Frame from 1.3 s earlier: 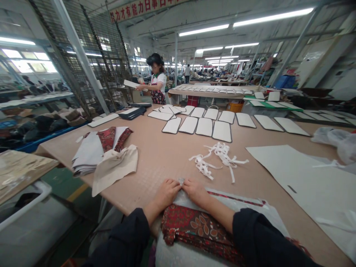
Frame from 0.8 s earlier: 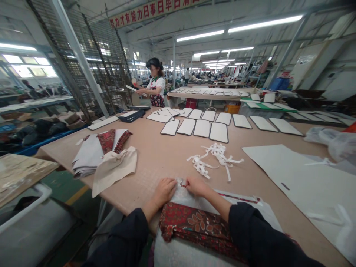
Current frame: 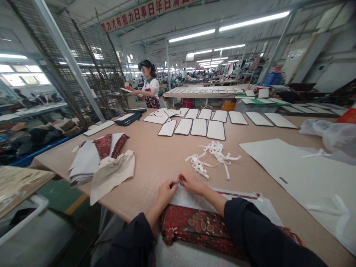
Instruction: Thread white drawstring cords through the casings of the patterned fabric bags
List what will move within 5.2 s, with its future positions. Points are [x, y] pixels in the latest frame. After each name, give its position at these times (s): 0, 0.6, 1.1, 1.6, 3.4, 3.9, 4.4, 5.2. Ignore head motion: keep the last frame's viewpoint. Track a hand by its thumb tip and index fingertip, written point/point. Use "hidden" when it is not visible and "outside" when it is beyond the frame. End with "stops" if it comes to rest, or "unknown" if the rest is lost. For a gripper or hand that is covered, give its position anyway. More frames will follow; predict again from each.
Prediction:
white-backed patterned fabric panel: [222, 200] [202, 200] [201, 200] [200, 200] hidden hidden [211, 200] hidden
white-backed patterned fabric panel: [198, 222] [198, 222] [198, 222] [198, 222] [198, 222] [198, 222] [198, 222] [217, 200]

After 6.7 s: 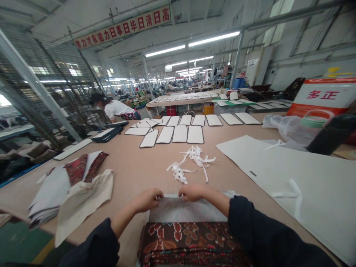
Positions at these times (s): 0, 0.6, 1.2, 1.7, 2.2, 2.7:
white drawstring cord: hidden [182, 151] [201, 140] [186, 174] [188, 189] [195, 198]
small tangle of white cords: [178, 172] [175, 166] [168, 165] [165, 167] stops
white-backed patterned fabric panel: [186, 210] [194, 210] stops
left hand: [157, 203]/[163, 199] [181, 181]/[178, 177] [170, 164]/[171, 166] [180, 188]/[180, 184] [163, 196]/[160, 199] [157, 202]/[160, 201]
right hand: [184, 196]/[180, 198] [188, 143]/[187, 145] [199, 139]/[201, 139] [186, 166]/[187, 163] [208, 184]/[208, 181] [210, 194]/[210, 193]

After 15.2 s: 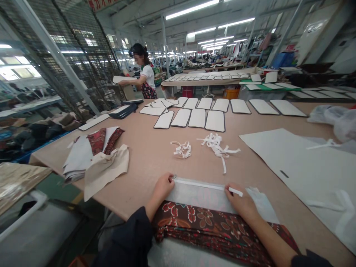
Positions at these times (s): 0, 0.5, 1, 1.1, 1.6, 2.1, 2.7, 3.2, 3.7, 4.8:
white drawstring cord: [205, 185] [203, 184] [207, 183] [207, 183] [213, 183] [210, 182] [210, 183] [209, 182] [204, 182] [205, 180]
white-backed patterned fabric panel: [200, 197] [200, 197] [200, 197] [200, 197] [200, 197] [200, 197] [200, 197] [209, 193] [206, 190] [202, 186]
left hand: [171, 182]/[173, 178] [172, 181]/[174, 170] [208, 198]/[211, 194] [207, 197]/[211, 194] [207, 193]/[214, 190] [216, 193]/[223, 188] [216, 194]/[223, 189] [174, 185]/[180, 185] [246, 189]/[245, 186] [252, 191]/[254, 188]
right hand: [227, 188]/[228, 193] [227, 187]/[226, 191] [231, 186]/[230, 189] [237, 186]/[235, 188] [250, 190]/[249, 189] [258, 191]/[255, 189] [243, 192]/[237, 192] [267, 202]/[259, 198] [266, 196]/[266, 198] [257, 184]/[255, 186]

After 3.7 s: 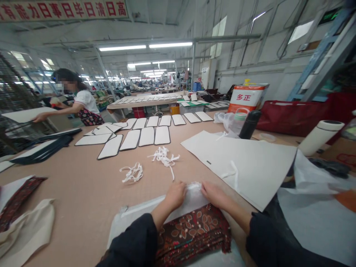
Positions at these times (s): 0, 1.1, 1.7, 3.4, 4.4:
left hand: [186, 190]/[187, 187] [193, 189]/[194, 186] [193, 190]/[194, 187] [133, 219]/[135, 220] [119, 228]/[124, 226]
right hand: [201, 189]/[202, 190] [195, 181]/[196, 183] [196, 182]/[195, 181] unknown

